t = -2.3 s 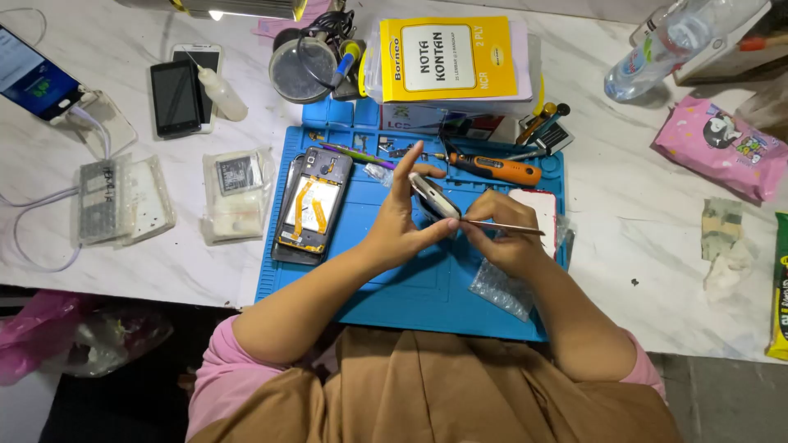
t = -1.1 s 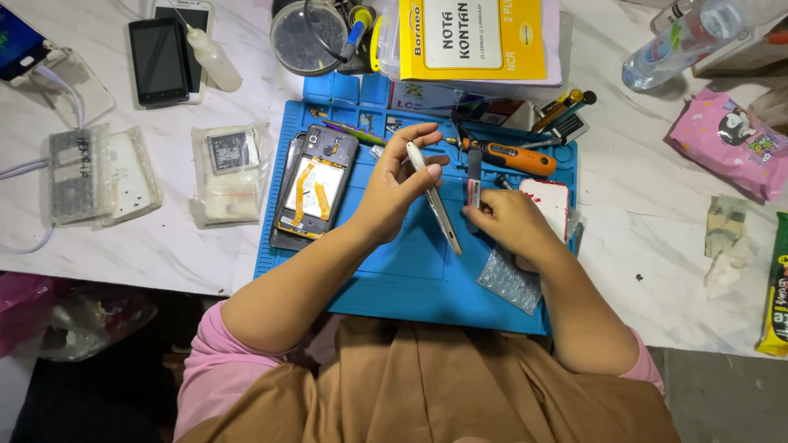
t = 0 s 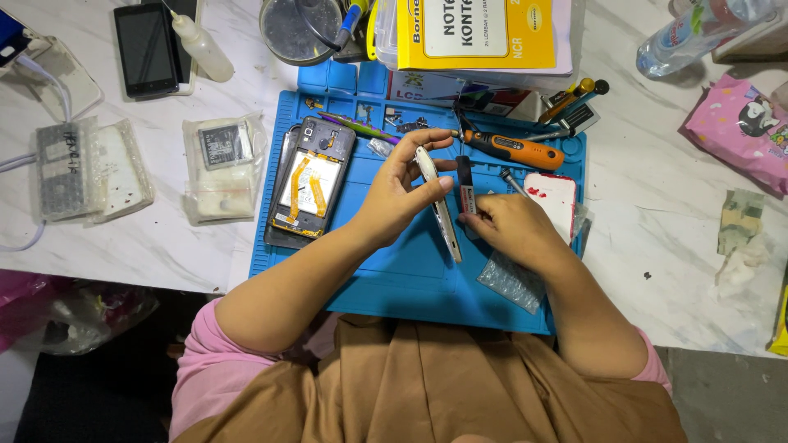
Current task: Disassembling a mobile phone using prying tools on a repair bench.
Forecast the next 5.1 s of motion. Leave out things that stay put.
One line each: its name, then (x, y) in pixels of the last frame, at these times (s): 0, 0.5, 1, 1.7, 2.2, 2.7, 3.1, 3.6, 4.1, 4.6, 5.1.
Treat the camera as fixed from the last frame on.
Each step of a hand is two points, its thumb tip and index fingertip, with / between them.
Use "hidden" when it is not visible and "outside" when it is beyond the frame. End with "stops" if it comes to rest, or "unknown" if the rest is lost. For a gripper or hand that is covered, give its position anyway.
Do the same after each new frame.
white smartphone: (438, 204) (436, 203) (433, 199) (426, 201) (424, 201) (419, 208) (423, 201) stops
flat metal pry tool with red label: (467, 196) (462, 205) (459, 213) stops
left hand: (452, 180)/(446, 133) (453, 178)/(444, 131) (447, 173)/(437, 131) (441, 176)/(439, 132) (445, 176)/(436, 129) (436, 185)/(434, 140) (436, 166)/(437, 133) stops
right hand: (463, 213)/(485, 227) (460, 222)/(484, 230) (497, 199)/(505, 173) outside unknown

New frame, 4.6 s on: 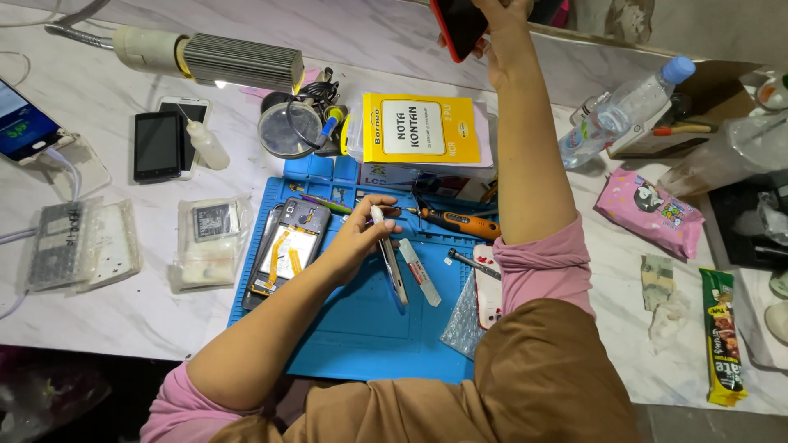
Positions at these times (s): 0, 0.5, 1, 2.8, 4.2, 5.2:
left hand: (393, 222)/(394, 203) (394, 225)/(396, 204) (393, 225)/(395, 203) (388, 222)/(392, 202) (385, 216)/(381, 198) (388, 212)/(378, 215)
right hand: outside outside/(474, 17) (494, 6)/(476, 21) outside (428, 233)/(433, 206) (425, 285)/(431, 274)

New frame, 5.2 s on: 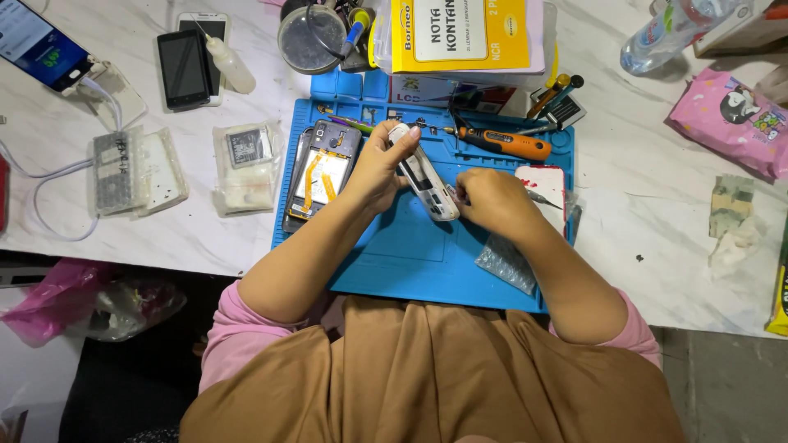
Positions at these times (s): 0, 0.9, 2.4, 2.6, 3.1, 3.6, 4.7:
white smartphone: (424, 175) (452, 179) (446, 168) (443, 167) (444, 163) (445, 168) (451, 167)
flat metal pry tool with red label: (453, 194) (512, 146) (495, 171) (464, 172) (474, 171) (500, 166) (511, 159)
left hand: (418, 128)/(408, 133) (445, 171)/(436, 162) (438, 156)/(433, 145) (436, 154)/(436, 145) (433, 149)/(433, 157) (437, 148)/(436, 158) (430, 135)/(441, 151)
right hand: (457, 207)/(464, 196) (487, 151)/(490, 149) (459, 167)/(468, 164) (452, 168)/(454, 177) (452, 161)/(460, 167) (472, 162)/(476, 159) (486, 167)/(490, 161)

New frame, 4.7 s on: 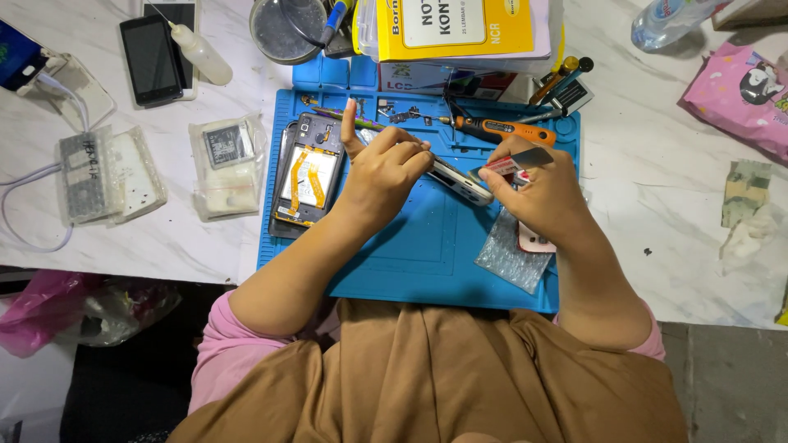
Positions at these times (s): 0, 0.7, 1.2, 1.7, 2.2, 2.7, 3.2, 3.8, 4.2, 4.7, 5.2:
white smartphone: (446, 174) (445, 174) (441, 173) (439, 179) (431, 203) (433, 208) (433, 207) (422, 213) stops
flat metal pry tool with red label: (512, 162) (512, 146) (495, 185) (544, 150) (481, 180) (481, 180) (481, 180) (481, 180) hidden hidden hidden
smartphone in red case: hidden hidden hidden hidden hidden hidden outside outside (489, 149) stops
left hand: (421, 142)/(433, 159) (430, 144)/(427, 156) (431, 141)/(429, 156) (428, 154)/(418, 166) (403, 220)/(424, 186) (445, 207)/(434, 193) (441, 201)/(435, 193) (440, 200)/(418, 139) (449, 250)/(420, 158) stops
right hand: (484, 171)/(489, 164) (486, 167)/(491, 153) (476, 180)/(478, 176) (524, 171)/(537, 175) (519, 162)/(523, 146) outside outside (598, 69)/(581, 16) (537, 190)/(512, 158) (534, 197)/(508, 160) (536, 198)/(509, 161)

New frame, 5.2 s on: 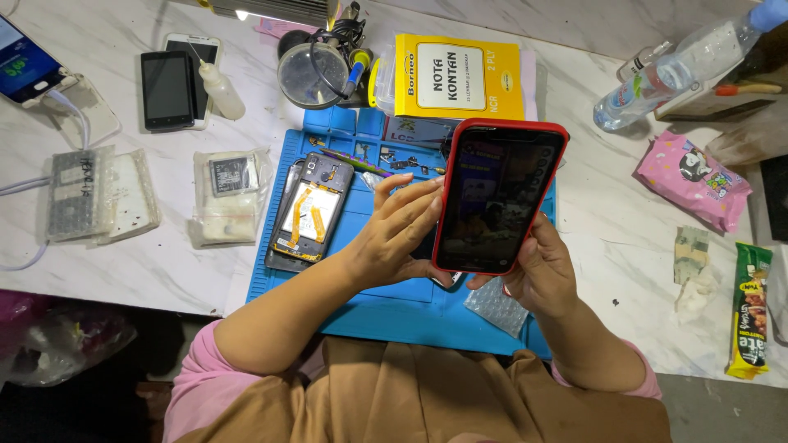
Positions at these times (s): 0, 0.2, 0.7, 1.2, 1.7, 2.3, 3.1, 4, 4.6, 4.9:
smartphone in red case: (499, 197) (498, 197) (499, 198) (502, 197) (502, 189) (428, 220) stops
left hand: (457, 287)/(443, 202) (456, 287)/(445, 203) (457, 285)/(444, 203) (461, 281)/(452, 199) (466, 264)/(457, 185) (416, 204)/(406, 158) (415, 204)/(407, 167) (419, 208)/(408, 167) (441, 223)/(405, 164) (424, 208)/(407, 164)
right hand: (535, 242)/(512, 208) (535, 242)/(509, 208) (535, 243)/(512, 210) (533, 245)/(514, 209) (510, 254)/(512, 196) (458, 269)/(443, 226) (455, 272)/(439, 228) (452, 274)/(438, 230) (444, 279)/(432, 233) (449, 274)/(436, 232)

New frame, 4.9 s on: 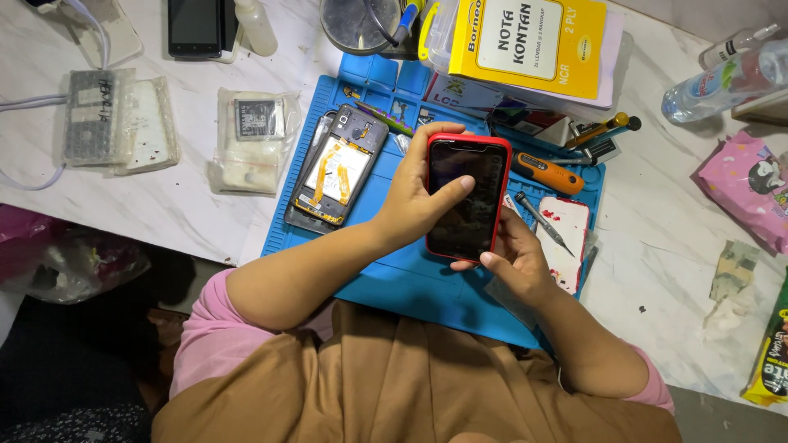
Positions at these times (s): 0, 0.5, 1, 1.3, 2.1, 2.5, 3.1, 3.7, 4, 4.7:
smartphone in red case: (467, 198) (472, 199) (476, 201) (477, 200) (472, 202) (474, 204) (483, 220) (535, 231) (662, 247) (662, 264)
left hand: (469, 182)/(457, 130) (459, 172)/(467, 125) (459, 174)/(472, 122) (460, 174)/(473, 123) (482, 198)/(464, 132) (467, 179)/(473, 131) (462, 174)/(484, 135) (482, 193)/(503, 156) (462, 216)/(479, 177) (442, 255)/(483, 207)
right hand: (482, 256)/(474, 209) (487, 253)/(481, 208) (492, 253)/(485, 211) (490, 254)/(484, 212) (479, 256)/(473, 216) (470, 266)/(479, 209) (479, 276)/(500, 209) (606, 244)/(551, 211) (725, 277)/(683, 243) (674, 261)/(681, 278)

